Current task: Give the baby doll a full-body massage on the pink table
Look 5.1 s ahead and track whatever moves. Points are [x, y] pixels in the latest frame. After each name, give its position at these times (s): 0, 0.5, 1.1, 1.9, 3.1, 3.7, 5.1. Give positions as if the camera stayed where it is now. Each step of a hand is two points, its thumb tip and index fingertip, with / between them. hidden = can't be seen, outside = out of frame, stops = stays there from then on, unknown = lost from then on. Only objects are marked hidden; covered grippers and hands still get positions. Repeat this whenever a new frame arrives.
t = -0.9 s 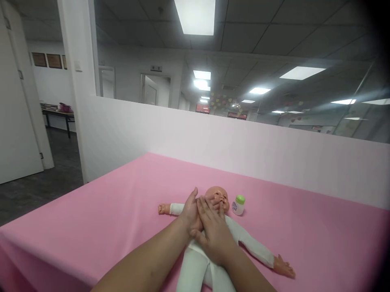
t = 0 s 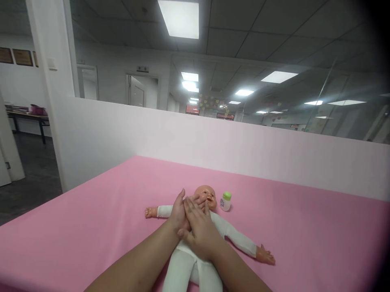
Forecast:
baby doll in white outfit: [197, 238] [197, 238] [201, 234] [199, 221] stops
left hand: [187, 189]/[199, 193] [190, 190]/[200, 195] [190, 200]/[188, 207] [187, 200]/[185, 203] [190, 197]/[191, 205] [215, 230]/[218, 238] [194, 202]/[195, 197]
right hand: [180, 230]/[184, 201] [188, 218]/[190, 201] [213, 202]/[215, 200] [210, 205]/[211, 205] [195, 236]/[192, 210] [219, 206]/[215, 214] [210, 221]/[205, 206]

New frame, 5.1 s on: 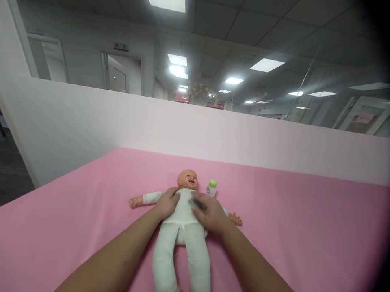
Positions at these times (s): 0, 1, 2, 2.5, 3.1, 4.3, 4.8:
left hand: [179, 193]/[181, 188] [181, 192]/[182, 188] [188, 205]/[189, 192] [180, 199]/[179, 190] [176, 197]/[180, 191] [193, 221]/[198, 209] [182, 206]/[183, 192]
right hand: [194, 210]/[189, 197] [196, 201]/[195, 192] [200, 200]/[194, 192] [194, 207]/[191, 196] [184, 214]/[182, 201] [196, 202]/[192, 194] [195, 201]/[191, 193]

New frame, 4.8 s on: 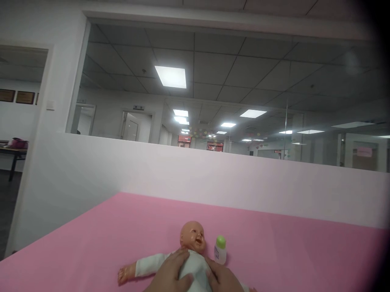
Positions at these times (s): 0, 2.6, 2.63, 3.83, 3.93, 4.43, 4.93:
baby doll in white outfit: [192, 280] [193, 287] [192, 289] [189, 286] stops
left hand: [188, 280]/[189, 254] [175, 261]/[185, 251] [173, 262]/[185, 250] [157, 257]/[144, 240] [155, 251]/[142, 238] [148, 246]/[142, 236] [150, 244]/[149, 242]
right hand: [205, 271]/[199, 256] [224, 281]/[224, 274] [224, 281]/[224, 274] [238, 259]/[243, 266] [238, 258]/[245, 269] [245, 263]/[241, 262] [246, 269]/[245, 266]

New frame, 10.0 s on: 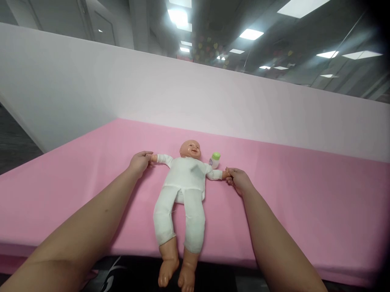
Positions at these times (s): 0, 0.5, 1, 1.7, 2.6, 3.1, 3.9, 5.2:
right hand: [226, 169]/[226, 171] [224, 173]/[228, 173] [228, 167]/[228, 173] [226, 174]/[226, 172] [229, 171]/[228, 172] [227, 175]/[227, 170] [225, 165]/[229, 161] [226, 168]/[228, 166]

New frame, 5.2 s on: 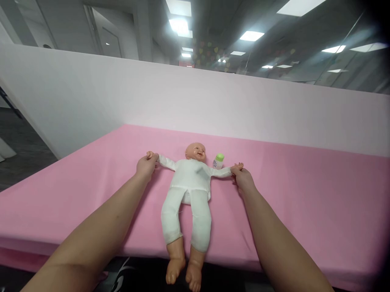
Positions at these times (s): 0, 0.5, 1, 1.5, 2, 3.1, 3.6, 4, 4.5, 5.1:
left hand: [159, 155]/[157, 160] [163, 158]/[161, 159] [181, 171]/[188, 167] [181, 164]/[181, 161] [160, 160]/[159, 162] [183, 172]/[186, 166] [163, 154]/[162, 158] [159, 160]/[156, 163] [180, 163]/[180, 157] [182, 168]/[185, 163]
right hand: [231, 169]/[232, 167] [230, 168]/[239, 162] [205, 181]/[196, 173] [218, 166]/[220, 157] [231, 170]/[238, 166] [204, 179]/[198, 173] [232, 161]/[235, 159] [229, 171]/[234, 167] [207, 173]/[207, 164] [209, 174]/[207, 166]

